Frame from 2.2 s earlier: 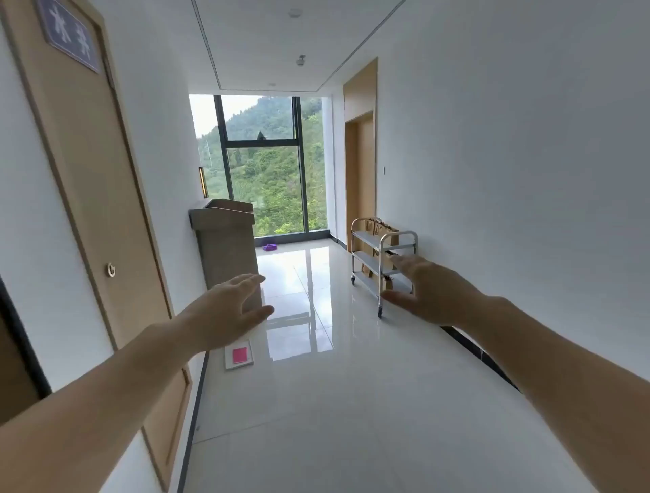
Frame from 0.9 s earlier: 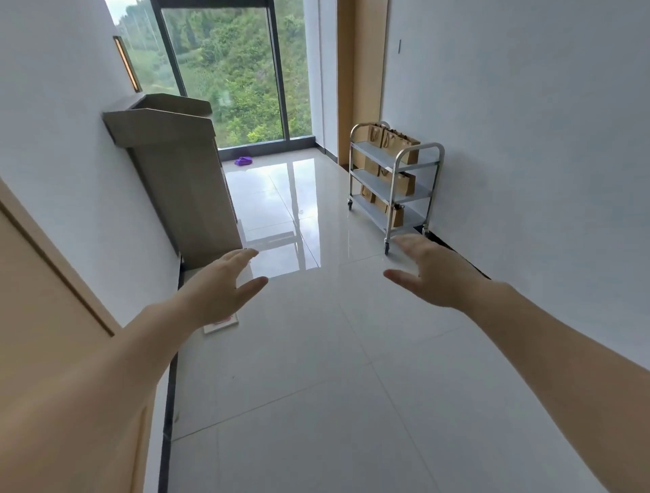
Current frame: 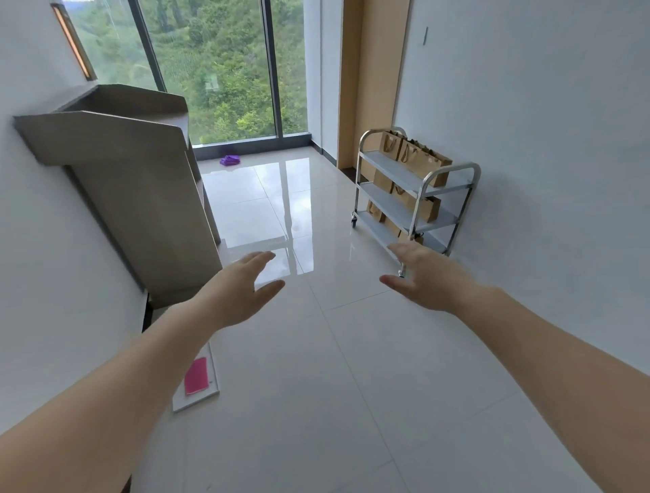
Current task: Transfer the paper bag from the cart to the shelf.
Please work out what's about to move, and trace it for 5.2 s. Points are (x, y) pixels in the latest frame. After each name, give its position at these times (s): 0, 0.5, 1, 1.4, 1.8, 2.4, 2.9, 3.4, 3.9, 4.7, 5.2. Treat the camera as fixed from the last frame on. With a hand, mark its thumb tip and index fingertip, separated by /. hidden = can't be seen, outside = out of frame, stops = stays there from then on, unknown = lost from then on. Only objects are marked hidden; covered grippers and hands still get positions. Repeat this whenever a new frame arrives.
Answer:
left hand: (282, 280)/(273, 249) (278, 220)/(276, 202) (302, 173)/(299, 162) (302, 154)/(302, 146) (307, 136)/(309, 131) (347, 128)/(350, 124) (369, 117)/(373, 114) (378, 110)/(384, 108) (392, 127)/(400, 123) (396, 136)/(396, 138) (396, 138)/(395, 139)
right hand: (381, 275)/(389, 238) (351, 215)/(361, 194) (352, 167)/(357, 154) (341, 151)/(347, 142) (339, 139)/(347, 133) (371, 130)/(380, 126) (389, 119)/(397, 117) (393, 116)/(403, 115) (405, 128)/(414, 128) (411, 146)/(415, 147) (413, 147)/(414, 148)

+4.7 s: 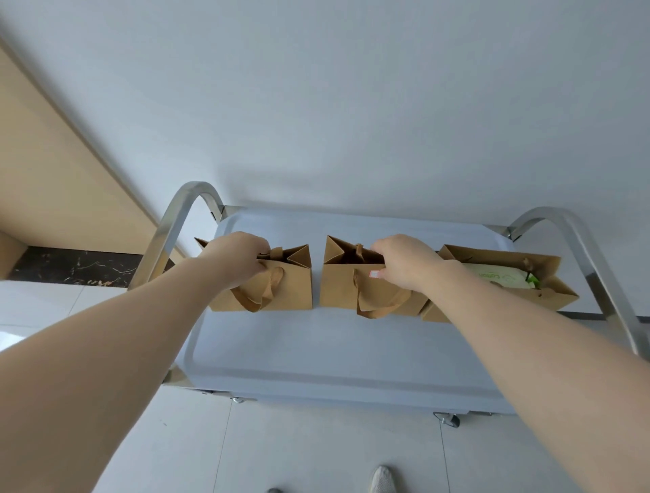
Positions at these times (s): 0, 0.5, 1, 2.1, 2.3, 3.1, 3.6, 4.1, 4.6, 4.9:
brown paper bag labeled 1: (264, 282) (263, 283) (234, 252) hidden hidden hidden hidden hidden hidden hidden
brown paper bag labeled 2: (371, 281) (369, 283) (368, 240) outside hidden hidden hidden hidden hidden hidden
left hand: (263, 259)/(263, 258) (264, 259)/(260, 263) (233, 219)/(222, 226) unknown
right hand: (370, 271)/(377, 260) (373, 263)/(389, 270) (364, 215)/(382, 220) outside unknown

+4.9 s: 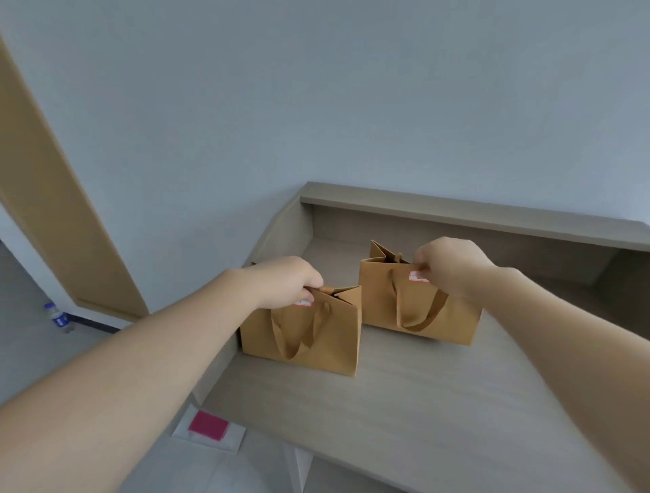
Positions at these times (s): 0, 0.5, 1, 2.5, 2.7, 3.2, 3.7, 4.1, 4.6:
brown paper bag labeled 1: (303, 328) (300, 348) (300, 341) stops
brown paper bag labeled 2: (418, 299) (366, 296) (345, 288) stops
left hand: (305, 296)/(294, 293) (301, 321)/(312, 282) (240, 316)/(295, 276) (374, 255)/(373, 224) (454, 256)/(458, 229) unknown
right hand: (429, 269)/(425, 277) (355, 276)/(355, 265) (361, 277)/(357, 244) (442, 233)/(440, 217) (540, 260)/(549, 253) unknown

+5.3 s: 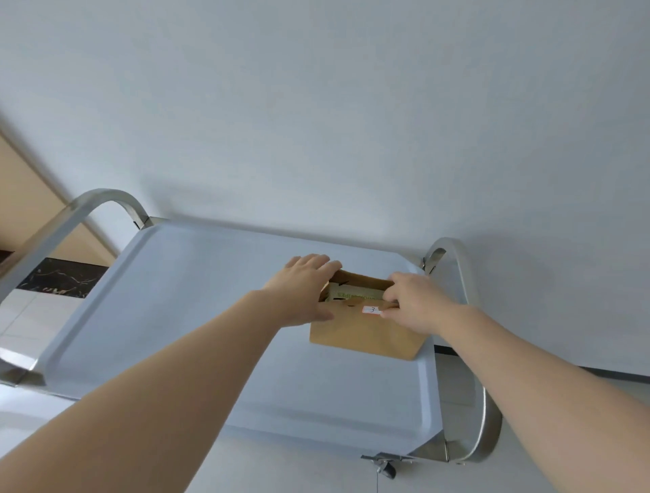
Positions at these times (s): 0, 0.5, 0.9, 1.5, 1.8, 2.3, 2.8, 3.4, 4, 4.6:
brown paper bag labeled 3: (368, 320) (357, 325) (295, 354) outside hidden hidden hidden hidden hidden hidden
left hand: (335, 312)/(342, 261) (325, 315)/(322, 288) (260, 341)/(256, 320) outside unknown
right hand: (381, 310)/(397, 317) (364, 304)/(374, 313) (301, 327)/(306, 332) outside unknown

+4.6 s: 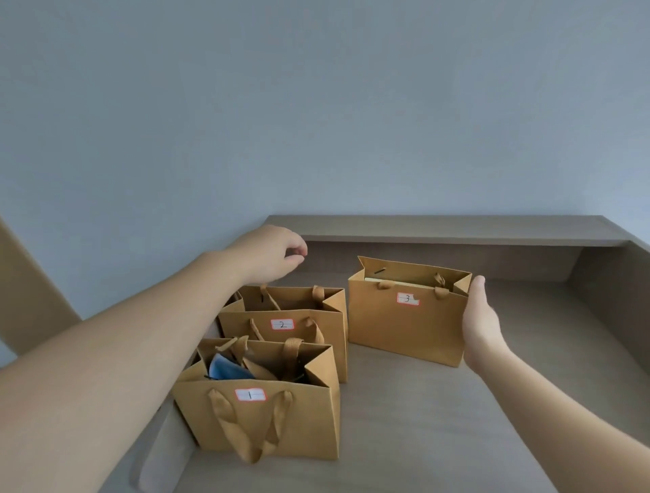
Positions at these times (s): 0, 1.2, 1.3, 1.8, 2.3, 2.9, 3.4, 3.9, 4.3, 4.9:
brown paper bag labeled 3: (408, 315) (399, 299) (398, 299) (398, 297) (399, 295) (313, 279) (321, 275) (321, 275) hidden hidden
left hand: (300, 252)/(306, 252) (345, 274)/(340, 293) (350, 274)/(343, 290) (347, 269)/(343, 281) (351, 267)/(357, 263) (256, 269)/(270, 266) (316, 259)/(329, 246) outside unknown
right hand: (480, 275)/(457, 293) (448, 270)/(437, 289) (449, 269)/(437, 288) (449, 277)/(438, 287) (448, 277)/(435, 280) (370, 271)/(345, 278) (417, 270)/(414, 280) outside unknown

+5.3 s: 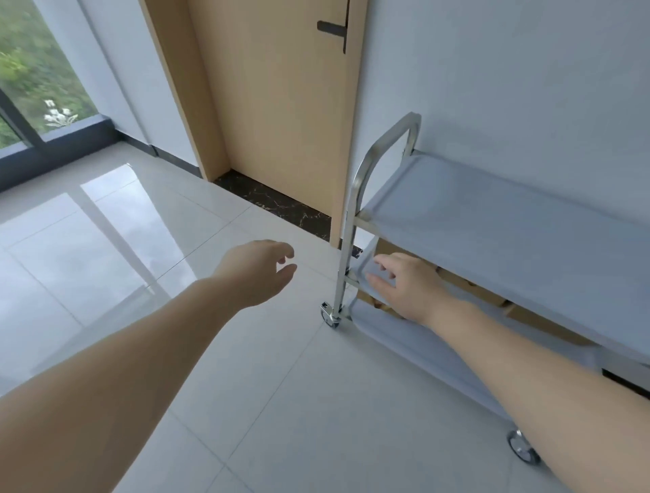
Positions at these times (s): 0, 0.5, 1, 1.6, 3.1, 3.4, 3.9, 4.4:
brown paper bag labeled 5: (470, 288) (470, 288) (470, 288) (474, 285) (427, 335) (422, 337) (378, 344) (337, 361)
left hand: (294, 259)/(294, 250) (356, 312)/(355, 303) (375, 306)/(376, 296) (395, 309)/(396, 300) (411, 311)/(412, 306) (404, 311)/(409, 301) (377, 313)/(373, 315) (335, 330)/(333, 337)
right hand: (369, 272)/(373, 257) (402, 313)/(405, 297) (449, 292)/(456, 277) (490, 280)/(490, 271) (441, 310)/(443, 294) (435, 309)/(438, 306) (388, 313)/(390, 313) (360, 336)/(363, 331)

